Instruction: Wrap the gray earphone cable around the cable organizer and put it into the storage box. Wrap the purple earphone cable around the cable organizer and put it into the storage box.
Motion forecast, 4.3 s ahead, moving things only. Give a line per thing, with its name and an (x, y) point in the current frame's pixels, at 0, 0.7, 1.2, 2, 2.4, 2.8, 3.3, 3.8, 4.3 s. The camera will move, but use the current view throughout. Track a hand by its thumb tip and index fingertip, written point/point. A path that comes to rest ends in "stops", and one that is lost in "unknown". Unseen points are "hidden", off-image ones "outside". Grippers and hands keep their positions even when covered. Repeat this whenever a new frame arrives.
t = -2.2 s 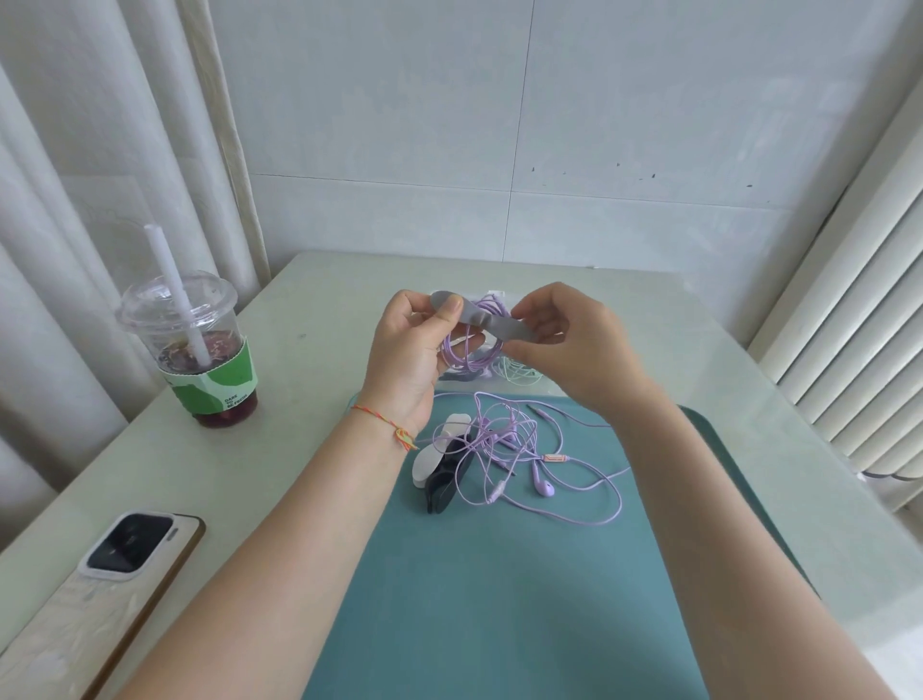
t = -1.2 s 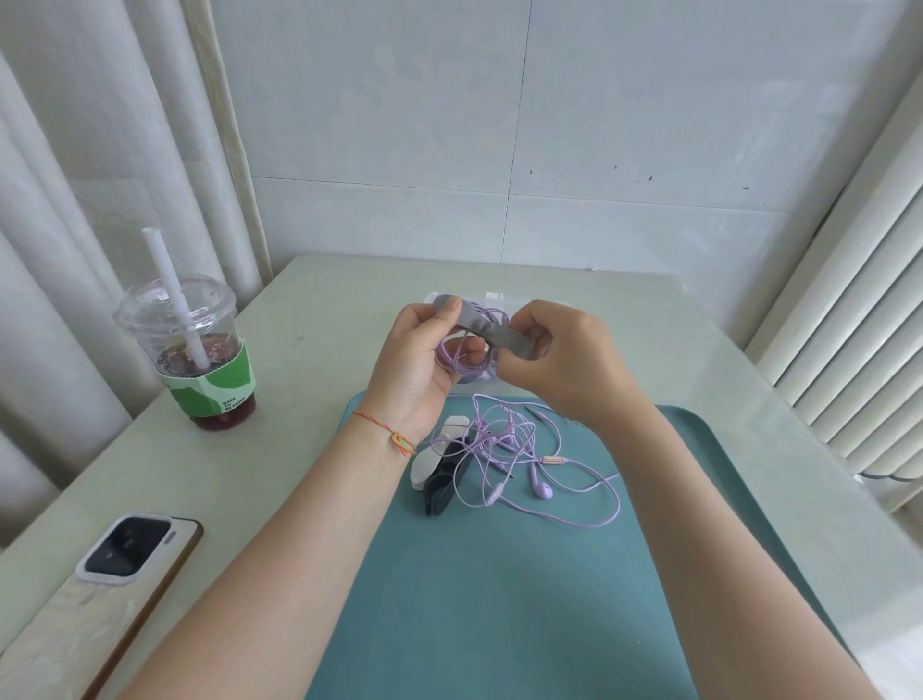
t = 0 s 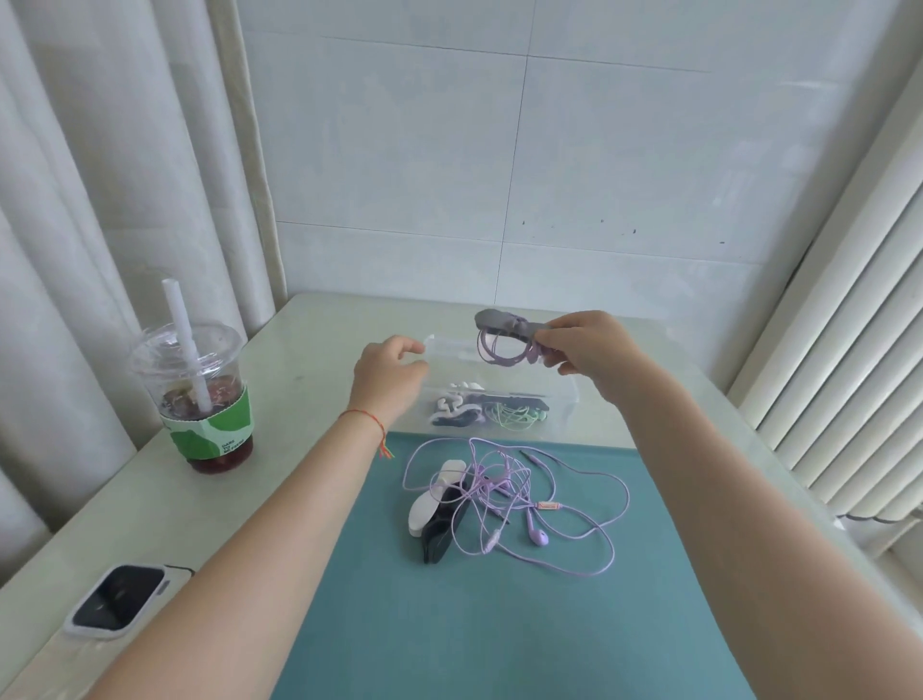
purple earphones on gray organizer: (509, 336) (476, 389) stops
purple earphones: (516, 501) (516, 501) (516, 501) (509, 436) (494, 405) (488, 425) (485, 435) (512, 429) (517, 429)
purple earphones: (499, 489) (499, 489) (499, 489) (509, 486) (503, 469) (502, 469) (499, 480) (491, 496) (493, 496)
left hand: (419, 365)/(425, 351) (438, 368)/(428, 353) (474, 392)/(483, 398) (487, 396)/(480, 419) (375, 335)/(391, 361) (431, 351)/(438, 378) (446, 355)/(446, 383) (496, 402)/(495, 407) (476, 386)/(483, 393)
right hand: (542, 340)/(535, 350) (505, 356)/(509, 362) (491, 463)/(494, 455) (566, 355)/(547, 356) (610, 363)/(588, 357) (558, 401)/(547, 402) (485, 456)/(486, 459) (549, 352)/(531, 358) (577, 376)/(548, 364)

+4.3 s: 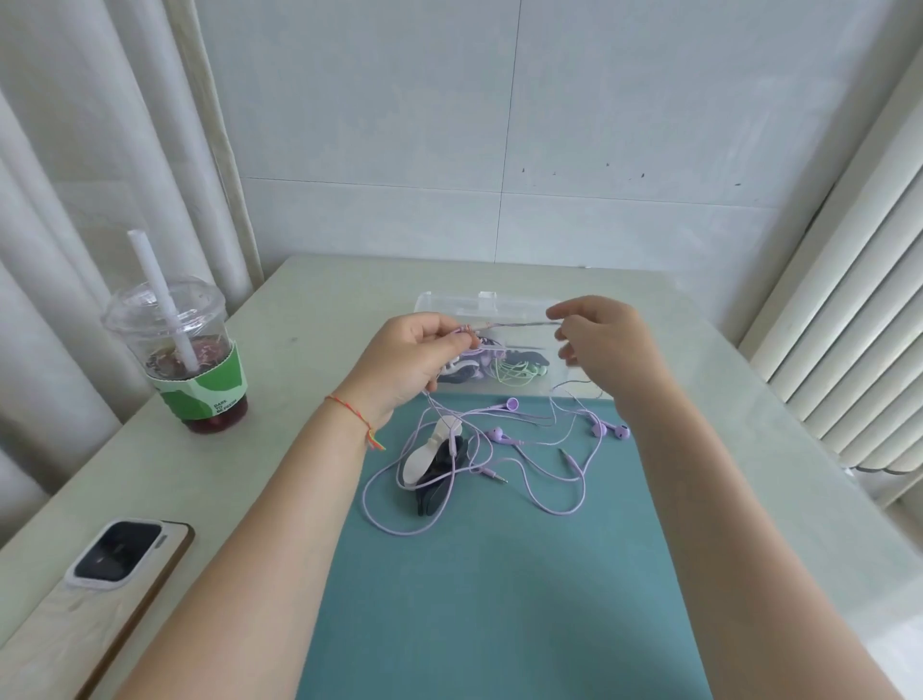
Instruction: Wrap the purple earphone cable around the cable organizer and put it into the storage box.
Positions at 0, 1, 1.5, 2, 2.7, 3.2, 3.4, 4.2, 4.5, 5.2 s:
purple earphones: (512, 382) (515, 421) (552, 416) (551, 426) (563, 425) (551, 449) (555, 435) (553, 427) (556, 442) (557, 428)
purple earphones: (487, 450) (481, 453) (493, 442) (495, 444) (507, 454) stops
left hand: (468, 338)/(475, 346) (482, 344)/(474, 362) (453, 346)/(453, 363) (470, 368)/(466, 379) (454, 365)/(444, 383) (486, 368)/(474, 375) (458, 386)/(462, 388) (440, 291)/(443, 303) (487, 336)/(487, 360) (444, 328)/(476, 318)
right hand: (575, 326)/(544, 314) (482, 361)/(473, 344) (613, 310)/(600, 294) (539, 315)/(526, 315) (612, 289)/(600, 273) (490, 362)/(483, 363) (537, 301)/(527, 302) (563, 356)/(536, 351) (490, 355)/(471, 331) (536, 300)/(529, 315)

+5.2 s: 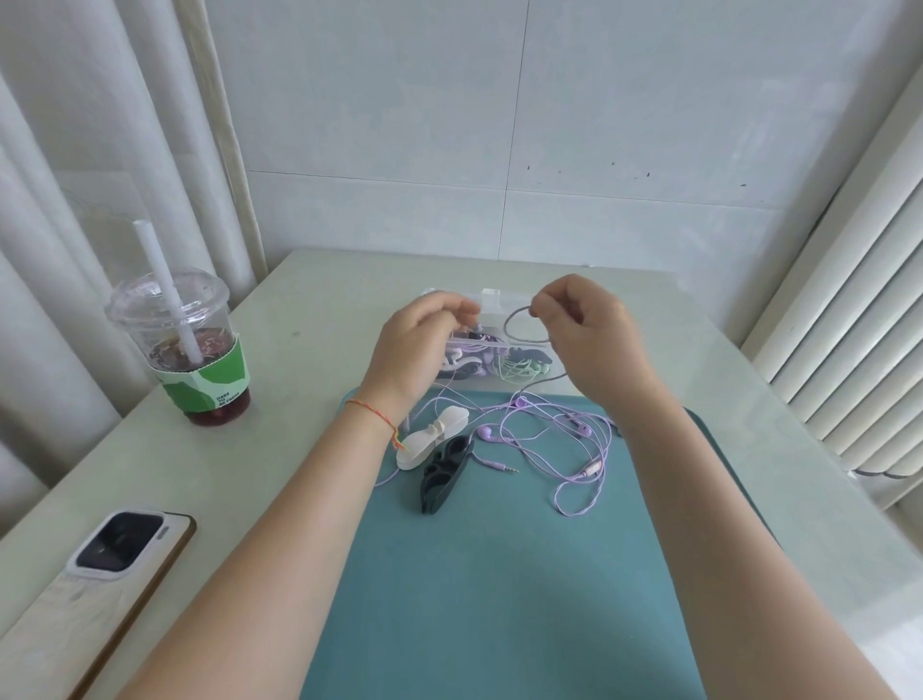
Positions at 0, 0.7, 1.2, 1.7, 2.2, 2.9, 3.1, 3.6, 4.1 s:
purple earphones: (560, 426) (572, 421) (577, 431) (546, 395) (521, 371) (523, 343) (526, 371) (511, 354) (495, 336)
left hand: (448, 324)/(481, 314) (443, 287)/(437, 313) (489, 326)/(500, 350) (464, 333)/(466, 341) (472, 310)/(499, 338) (464, 334)/(477, 366) (446, 335)/(467, 398) (536, 354)/(517, 406) (456, 302)/(475, 290)
right hand: (542, 297)/(534, 311) (557, 308)/(533, 356) (519, 312)/(510, 314) (519, 354)/(512, 366) (498, 325)/(510, 317) (603, 330)/(596, 345) (635, 360)/(639, 372) (523, 344)/(480, 342) (520, 343)/(507, 355)

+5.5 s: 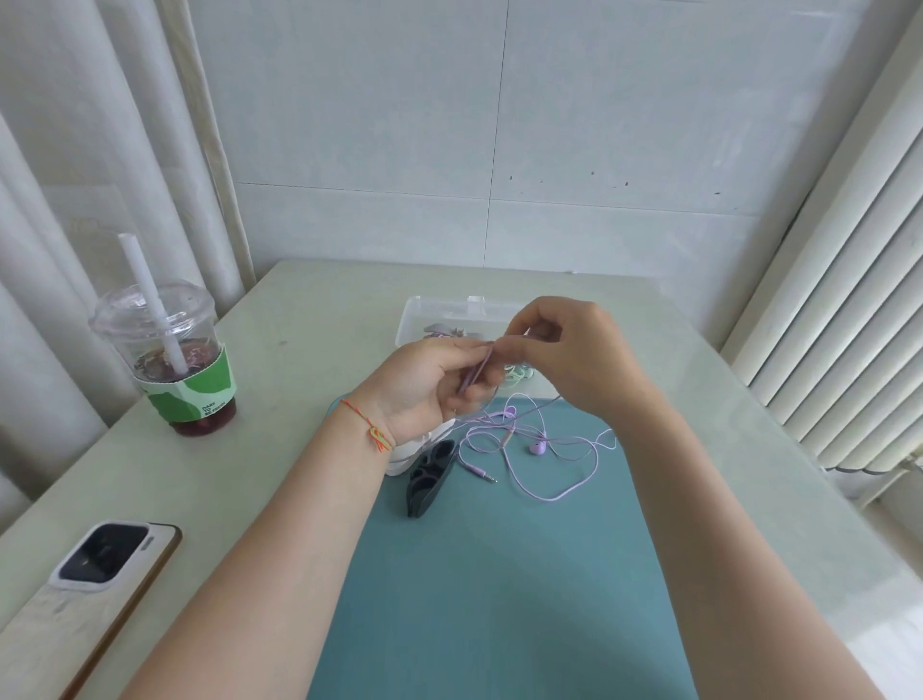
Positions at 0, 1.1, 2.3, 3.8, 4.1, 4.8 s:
purple earphones: (482, 365) (485, 374) (487, 363) (475, 365) (491, 361) (467, 343)
left hand: (489, 352)/(514, 362) (494, 339)/(516, 325) (486, 358)/(510, 369) (485, 343)/(504, 351) (494, 342)/(517, 369) (454, 298)/(480, 297)
right hand: (495, 342)/(509, 343) (502, 322)/(500, 342) (503, 329)/(513, 337) (489, 355)/(496, 374) (510, 331)/(512, 341) (489, 383)/(480, 402)

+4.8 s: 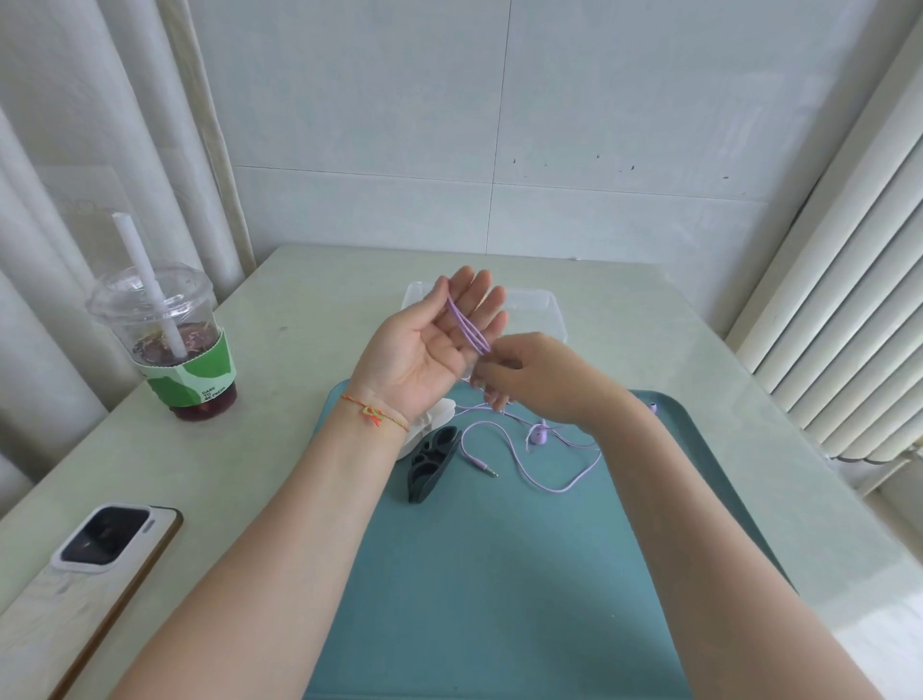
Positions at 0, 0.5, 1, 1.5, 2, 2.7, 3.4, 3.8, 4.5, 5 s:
purple earphones: (469, 328) (461, 326) (442, 321) (488, 349) (486, 339) (446, 333) (499, 351) (463, 324) (491, 365) (483, 379)
left hand: (456, 281)/(482, 280) (464, 295)/(485, 305) (430, 275)/(451, 277) (485, 335)/(491, 372) (470, 296)/(479, 319) (428, 290)/(451, 288) (490, 308)/(502, 327) (442, 272)/(471, 267) (492, 329)/(497, 386) (470, 307)/(470, 376)
right hand: (490, 368)/(482, 388) (492, 371)/(470, 392) (513, 367)/(500, 386) (498, 336)/(508, 354) (506, 324)/(500, 352) (475, 371)/(459, 395) (518, 318)/(506, 332) (485, 388)/(477, 406) (486, 364)/(495, 361) (475, 371)/(472, 365)

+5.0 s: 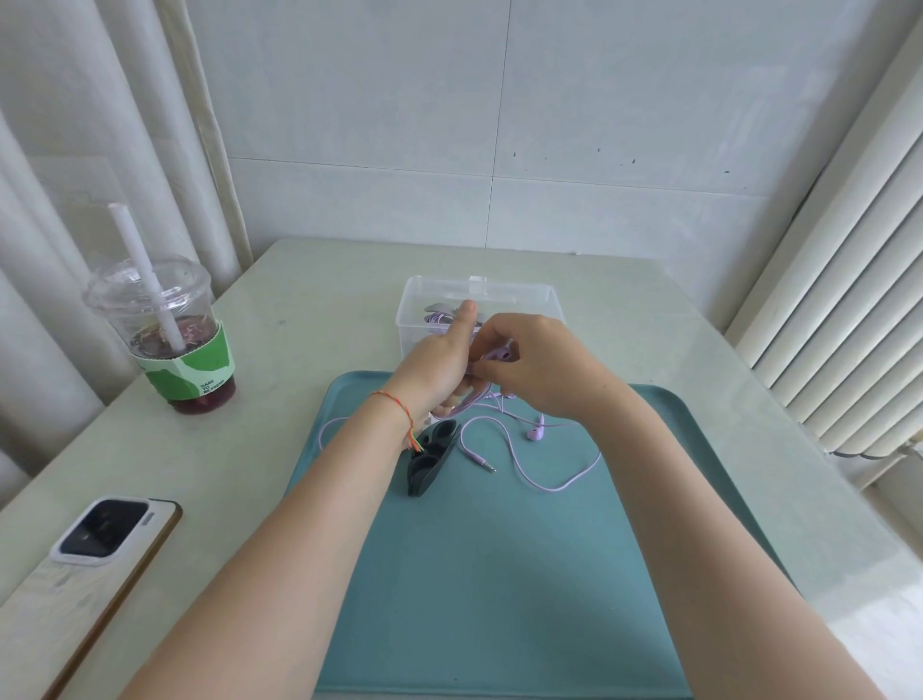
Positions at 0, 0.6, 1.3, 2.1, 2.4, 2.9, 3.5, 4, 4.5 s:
purple earphones: (483, 372) (472, 399) (465, 367) (472, 378) (480, 377) (484, 377) (480, 374) (485, 360) (511, 346)
white cable organizer: (426, 421) (426, 421) (426, 421) (426, 421) (426, 421) (426, 421) (426, 421) (421, 399) (458, 332)
left hand: (471, 301)/(471, 370) (469, 295)/(485, 367) (455, 285)/(459, 336) (469, 307)/(471, 346) (471, 340)/(474, 334) (468, 341)/(472, 330) (446, 342)/(464, 339) (436, 398)/(425, 391) (475, 365)/(470, 328)
right hand: (475, 365)/(472, 359) (470, 389)/(464, 370) (485, 369)/(480, 333) (489, 361)/(489, 351) (489, 349)/(492, 339) (484, 361)/(489, 351) (489, 350)/(489, 349) (496, 339)/(498, 337) (522, 321)/(527, 320)

